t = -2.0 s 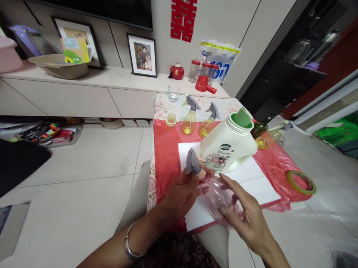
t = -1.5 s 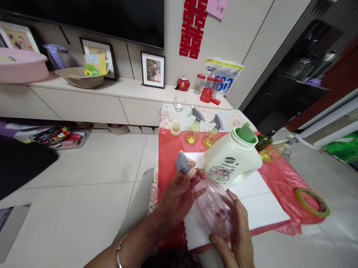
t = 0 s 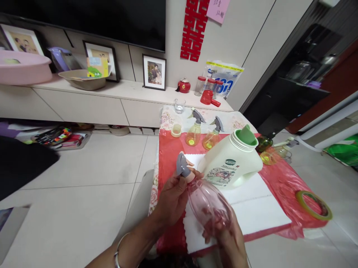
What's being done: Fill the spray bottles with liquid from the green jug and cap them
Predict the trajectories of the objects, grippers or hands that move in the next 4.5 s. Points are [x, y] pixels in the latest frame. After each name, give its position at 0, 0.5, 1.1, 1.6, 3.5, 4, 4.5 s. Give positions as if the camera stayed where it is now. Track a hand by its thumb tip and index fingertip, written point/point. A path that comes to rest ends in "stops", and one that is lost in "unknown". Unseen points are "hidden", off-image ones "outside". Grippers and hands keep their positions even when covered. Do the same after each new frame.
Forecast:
pink spray bottle: [207, 205] [184, 162] [190, 149] stops
yellow spray bottle: [271, 156] [271, 156] [271, 156] [274, 154] [253, 246] [255, 258] [282, 218]
grey spray head with pale yellow collar and tube: [291, 143] [291, 143] [291, 143] [292, 143] hidden hidden [150, 146]
left hand: [190, 176]/[194, 172] [178, 147]/[176, 142] [193, 144]/[187, 134] [191, 151]/[183, 137] [255, 257]/[247, 212] [249, 236]/[236, 204] [157, 153]/[158, 144]
right hand: [220, 220]/[216, 200] [224, 235]/[207, 214] [283, 171]/[283, 170] [275, 152]/[279, 152] [218, 200]/[211, 188] unknown

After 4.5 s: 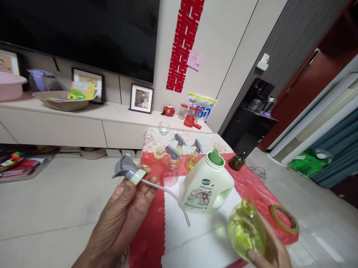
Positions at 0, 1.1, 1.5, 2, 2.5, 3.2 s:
yellow spray bottle: [247, 231] [234, 151] [232, 145] [234, 140] [250, 168] [216, 233]
grey spray head with pale yellow collar and tube: [131, 171] [163, 191] [165, 191] [168, 193] [158, 187] [159, 191]
left hand: [137, 178]/[139, 169] [168, 200]/[171, 194] [170, 200]/[174, 194] [174, 204]/[176, 195] [165, 191]/[164, 187] [170, 194]/[168, 189]
right hand: [252, 235]/[255, 201] [248, 150]/[227, 142] [245, 145]/[223, 142] [241, 145]/[222, 143] [246, 178]/[246, 153] [217, 248]/[221, 210]

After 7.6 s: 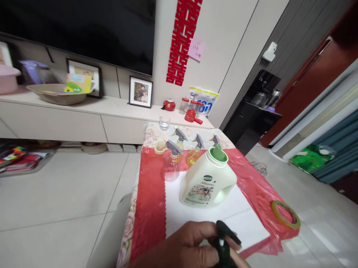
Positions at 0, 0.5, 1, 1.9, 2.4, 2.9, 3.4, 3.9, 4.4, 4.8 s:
dark green bottle: [225, 260] [206, 257] [246, 240] [243, 150] [237, 144] [238, 135] [263, 175] [221, 233] [205, 236] [196, 245]
black pump head with tube: [225, 235] [200, 227] [160, 191] [171, 200] [172, 200] [171, 200] [163, 195] [162, 195] [178, 213] [171, 206]
left hand: [222, 255]/[232, 239] [210, 267]/[211, 228] [164, 192]/[167, 183] [178, 201]/[177, 194] [177, 202]/[178, 195] [176, 202]/[177, 195] [166, 196]/[166, 190] [166, 196]/[165, 188] [186, 220]/[185, 208] [178, 210]/[177, 202]

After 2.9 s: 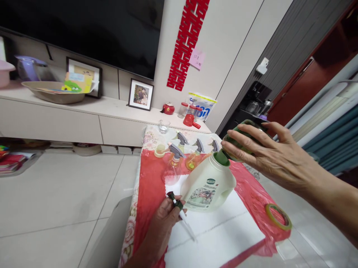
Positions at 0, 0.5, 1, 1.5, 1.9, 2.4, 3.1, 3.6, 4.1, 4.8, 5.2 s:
dark green bottle: [242, 141] [262, 179] [224, 234] [209, 237] [201, 246] [205, 247] [191, 244] [175, 194] [200, 169] [193, 173] [193, 173]
black pump head with tube: [177, 203] [169, 197] [169, 197] [185, 214] [179, 207] [181, 211] [166, 219] [166, 180] [205, 161] [200, 159] [200, 159]
pale green detergent jug: [209, 184] [209, 184] [209, 184] [209, 184] [209, 184] [209, 184] [209, 184] [217, 185] [235, 195] [230, 196] [230, 196]
left hand: [181, 204]/[180, 198] [171, 198]/[170, 193] [172, 198]/[170, 191] [192, 221]/[190, 210] [185, 211]/[182, 205] [185, 216]/[185, 208] [188, 265]/[184, 209] [183, 203]/[176, 177] [207, 175]/[203, 161] [194, 206]/[194, 185] [178, 231]/[179, 217]
right hand: [252, 150]/[227, 145] [255, 193]/[260, 157] [224, 246]/[220, 209] [206, 256]/[211, 213] [223, 247]/[213, 216] [226, 237]/[211, 221] [229, 220]/[233, 204] [232, 187]/[235, 181] [248, 199]/[251, 193] [247, 226]/[254, 218] [195, 238]/[192, 228]

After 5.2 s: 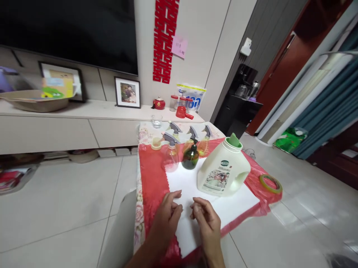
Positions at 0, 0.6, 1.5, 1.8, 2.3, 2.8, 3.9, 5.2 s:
dark green bottle: [190, 158] [190, 158] [190, 158] [190, 158] [190, 158] [190, 158] [190, 158] [183, 203]
black pump head with tube: [194, 143] [194, 143] [194, 143] [194, 143] [194, 143] [194, 143] [194, 143] [177, 174]
left hand: [182, 205]/[181, 195] [173, 200]/[168, 222] [172, 193]/[167, 215] [171, 193]/[167, 216] [172, 195]/[168, 218] [173, 196]/[168, 217] [186, 187]/[189, 186] [186, 183]/[185, 178]
right hand: [196, 207]/[194, 201] [208, 209]/[203, 225] [199, 198]/[200, 216] [198, 199]/[200, 217] [197, 199]/[199, 217] [197, 199]/[199, 217] [202, 203]/[193, 214] [195, 214]/[201, 194]

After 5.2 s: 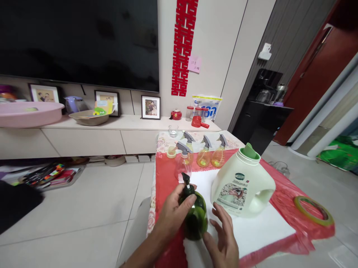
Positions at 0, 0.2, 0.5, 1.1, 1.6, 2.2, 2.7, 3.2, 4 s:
dark green bottle: [194, 215] [198, 225] [194, 241] [197, 238] [200, 237] [202, 236] [228, 235] [225, 230] [204, 207]
black pump head with tube: [187, 182] [189, 189] [190, 194] [189, 196] [192, 196] [188, 187] [173, 172] [180, 179] [177, 184]
left hand: [195, 193]/[196, 188] [199, 204]/[198, 195] [192, 205]/[199, 192] [197, 211]/[199, 194] [198, 207]/[197, 196] [194, 196]/[193, 182] [182, 174]/[174, 169] [186, 180]/[182, 180] [210, 221]/[201, 186]
right hand: [206, 230]/[214, 209] [193, 242]/[210, 206] [206, 258]/[200, 209] [202, 254]/[205, 208] [203, 255]/[209, 209] [205, 256]/[212, 209] [230, 249]/[236, 212] [226, 245]/[233, 211] [201, 222]/[215, 198]

